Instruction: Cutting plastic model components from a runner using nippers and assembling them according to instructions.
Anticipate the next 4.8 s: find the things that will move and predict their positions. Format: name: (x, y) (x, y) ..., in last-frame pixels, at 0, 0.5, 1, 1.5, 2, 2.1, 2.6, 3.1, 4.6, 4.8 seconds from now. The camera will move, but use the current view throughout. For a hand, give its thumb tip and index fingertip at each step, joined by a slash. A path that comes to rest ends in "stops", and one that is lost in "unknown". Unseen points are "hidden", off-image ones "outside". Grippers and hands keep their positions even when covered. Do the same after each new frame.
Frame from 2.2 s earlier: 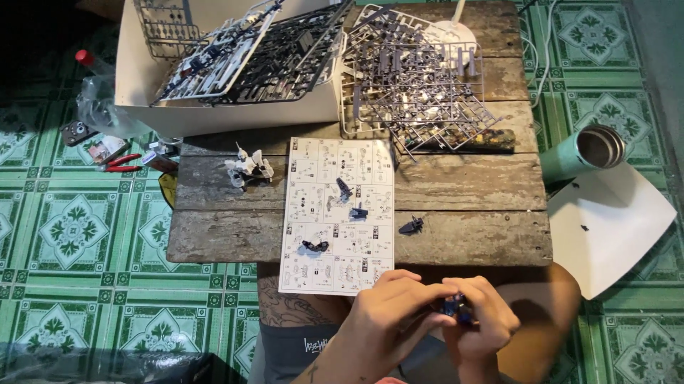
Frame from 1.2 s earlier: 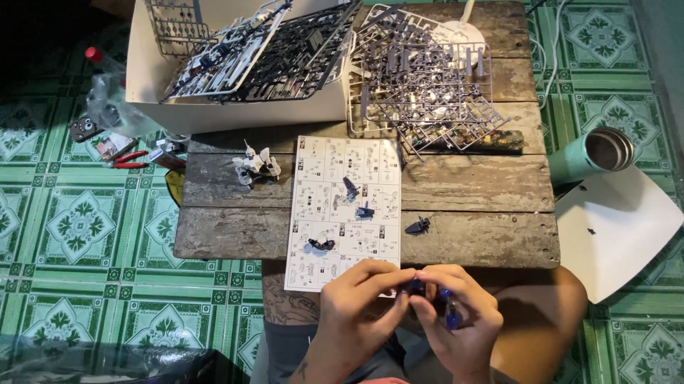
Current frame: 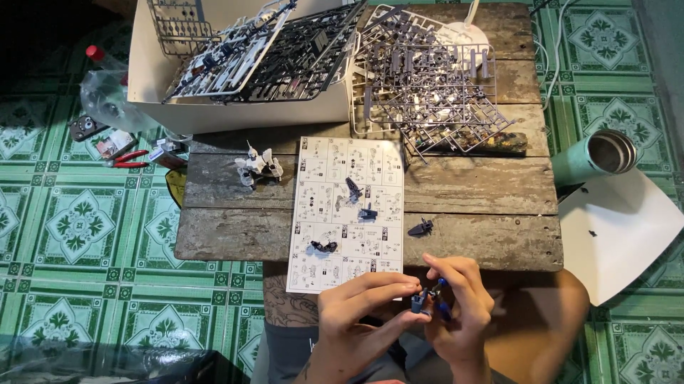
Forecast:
blue-handled nippers: (440, 300) (442, 299) (454, 303) (481, 320) (453, 323) (448, 322) (472, 325) (523, 309) (492, 310) (521, 322)
small navy forked model part: (418, 301) (421, 304) (432, 306) (432, 311) (430, 316) (431, 318) (435, 314) (343, 241) (349, 214) (349, 214)
blocky navy model part: (368, 214) (368, 214) (368, 214) (368, 214) (368, 214) (368, 214) (368, 214) (368, 214) (457, 294) (484, 299)
left hand: (423, 316)/(413, 287) (423, 316)/(421, 290) (432, 318)/(433, 298) (438, 328)/(428, 308) (433, 326)/(423, 319) (435, 330)/(424, 320) (441, 328)/(428, 318) (346, 254)/(346, 234) (448, 293)/(459, 277) (478, 313)/(481, 290)
right hand: (426, 297)/(426, 258) (423, 310)/(429, 260) (431, 310)/(439, 263) (462, 315)/(457, 279) (434, 325)/(433, 278) (434, 333)/(429, 277) (455, 299)/(441, 286) (504, 292)/(492, 289) (465, 297)/(456, 285) (488, 300)/(489, 303)

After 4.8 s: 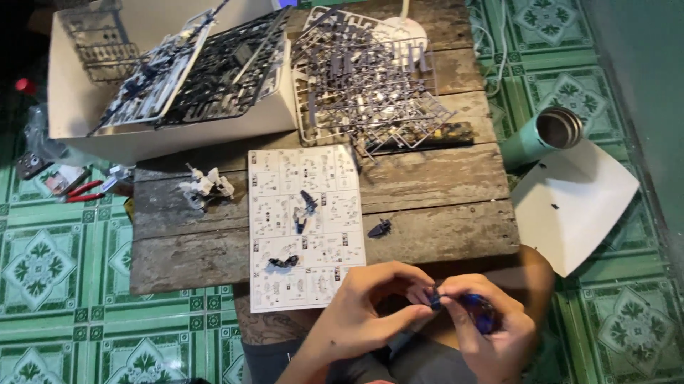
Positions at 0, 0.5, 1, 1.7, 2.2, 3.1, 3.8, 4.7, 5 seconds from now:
blue-handled nippers: (478, 311) (486, 307) (477, 312) (481, 314) (626, 347) (454, 315) (454, 314) hidden hidden
blocky navy model part: (434, 297) (455, 296) (464, 310) (467, 309) (452, 302) (433, 312) (435, 308) (340, 239) (340, 243)
left hand: (431, 310)/(433, 286) (454, 311)/(455, 287) (460, 324)/(467, 296) (466, 321)/(472, 297) (454, 312)/(458, 290) (442, 341)/(418, 309) (448, 333)/(423, 306) (350, 250)/(337, 228) (328, 223)/(315, 203)
right hand: (445, 293)/(447, 296) (479, 290)/(476, 265) (459, 315)/(462, 269) (459, 309)/(477, 266) (678, 330)/outside (444, 321)/(451, 270) (437, 319)/(452, 271) unknown

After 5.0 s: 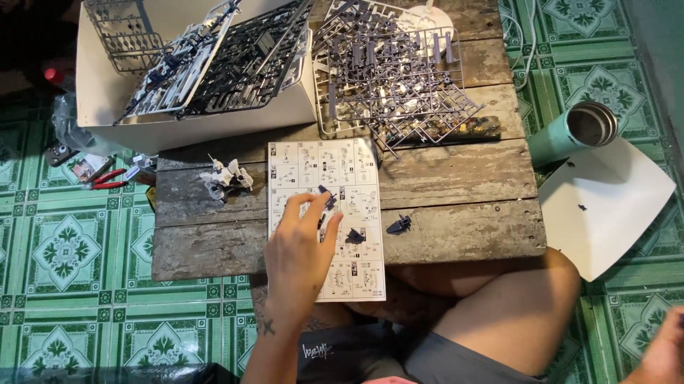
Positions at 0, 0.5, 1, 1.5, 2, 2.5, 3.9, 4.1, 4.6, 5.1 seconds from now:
blue-handled nippers: hidden (647, 338) (449, 306) (434, 311) (436, 309) (438, 308) hidden (447, 323) (432, 326) (433, 328)
long navy armor part: (327, 197) (338, 219) (401, 298) (407, 317) (411, 316) (413, 314) (392, 307) (398, 317) (405, 323) (407, 320)
left hand: (340, 218)/(327, 198) (346, 223)/(354, 209) (396, 287)/(406, 282) (408, 299)/(414, 295) (410, 300)/(416, 295) (411, 298)/(418, 293) (405, 322)/(393, 299) (407, 330)/(396, 305) (417, 342)/(411, 307) (421, 342)/(412, 307)

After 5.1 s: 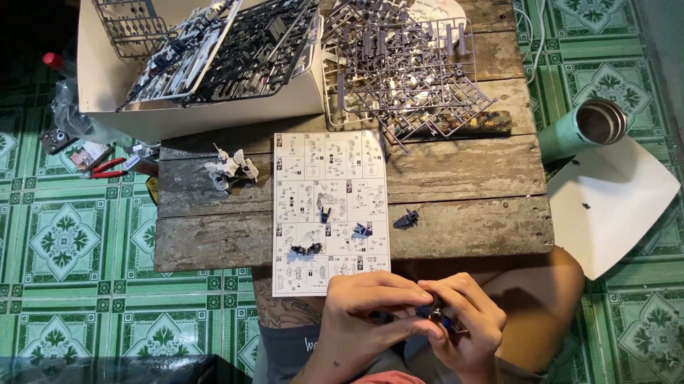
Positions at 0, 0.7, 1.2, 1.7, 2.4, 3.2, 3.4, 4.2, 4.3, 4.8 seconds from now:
blue-handled nippers: (446, 319) (444, 318) (517, 307) (560, 271) (477, 208) (481, 200) (479, 199) (462, 256) (453, 262) (440, 271)
long navy armor part: (425, 310) (425, 310) (426, 303) (323, 212) (336, 195) stops
pointed navy armor part: (406, 220) (406, 220) (406, 220) (406, 220) hidden hidden hidden (404, 246) (408, 247) (420, 260)
left hand: (437, 333)/(427, 298) (438, 330)/(429, 300) (445, 326)/(435, 295) (335, 218)/(336, 201) (418, 228)/(415, 217) (395, 269)/(396, 253) (394, 265)/(395, 251) (410, 257)/(406, 241) (412, 259)/(407, 240) (426, 272)/(425, 252)
right hand: (431, 331)/(425, 285) (431, 330)/(425, 285) (555, 308)/(514, 295) (544, 266)/(552, 254) (473, 210)/(481, 184) (480, 205)/(488, 180) (480, 205)/(488, 180) (452, 249)/(459, 226) (442, 266)/(449, 237) (430, 276)/(434, 239)

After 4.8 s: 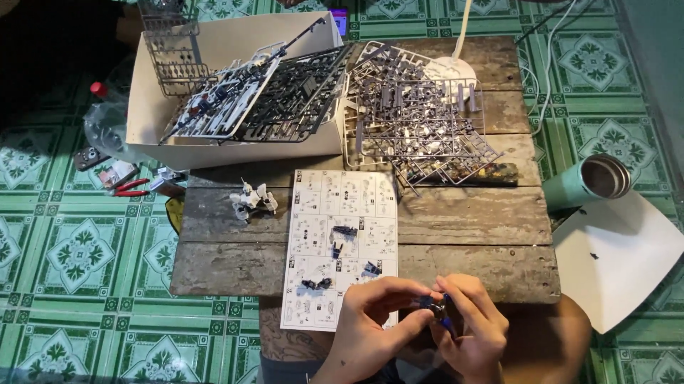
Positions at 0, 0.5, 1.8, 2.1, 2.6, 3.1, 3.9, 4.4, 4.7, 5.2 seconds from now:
blue-handled nippers: (444, 314) (447, 320) hidden (477, 326) (428, 321) (426, 321) (427, 321) (430, 322) (438, 323) (457, 336)
pointed navy armor part: (424, 302) (428, 306) (396, 281) (397, 289) (398, 293) (399, 293) (400, 288) (404, 286) (414, 288) (438, 301)
left hand: (430, 314)/(429, 294) (432, 319)/(430, 299) (403, 288)/(411, 281) (405, 298)/(408, 290) (401, 304)/(413, 297) (400, 304)/(415, 295) (402, 306)/(412, 289) (404, 305)/(414, 289) (413, 316)/(414, 263) (437, 323)/(442, 278)

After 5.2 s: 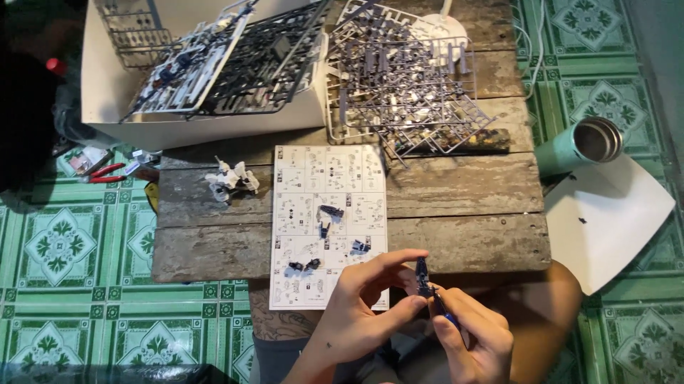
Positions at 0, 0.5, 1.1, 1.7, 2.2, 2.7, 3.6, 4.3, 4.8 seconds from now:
blue-handled nippers: (444, 309) (555, 366) (488, 331) (460, 323) (488, 296) (466, 219) stops
pointed navy armor part: (423, 276) (515, 309) (327, 206) (314, 196) stops
left hand: (422, 298)/(427, 253) (515, 331)/(527, 289) (332, 226)/(325, 191) (284, 251)/(287, 232) (299, 275)/(300, 259) (224, 243)/(221, 236) (219, 241)/(229, 239) (228, 240)/(232, 234) (225, 251)/(237, 245)
right hand: (439, 319)/(427, 291) (559, 359)/(542, 338) (480, 334)/(487, 314) (451, 330)/(455, 304) (480, 294)/(482, 257) (467, 223)/(467, 200) stops

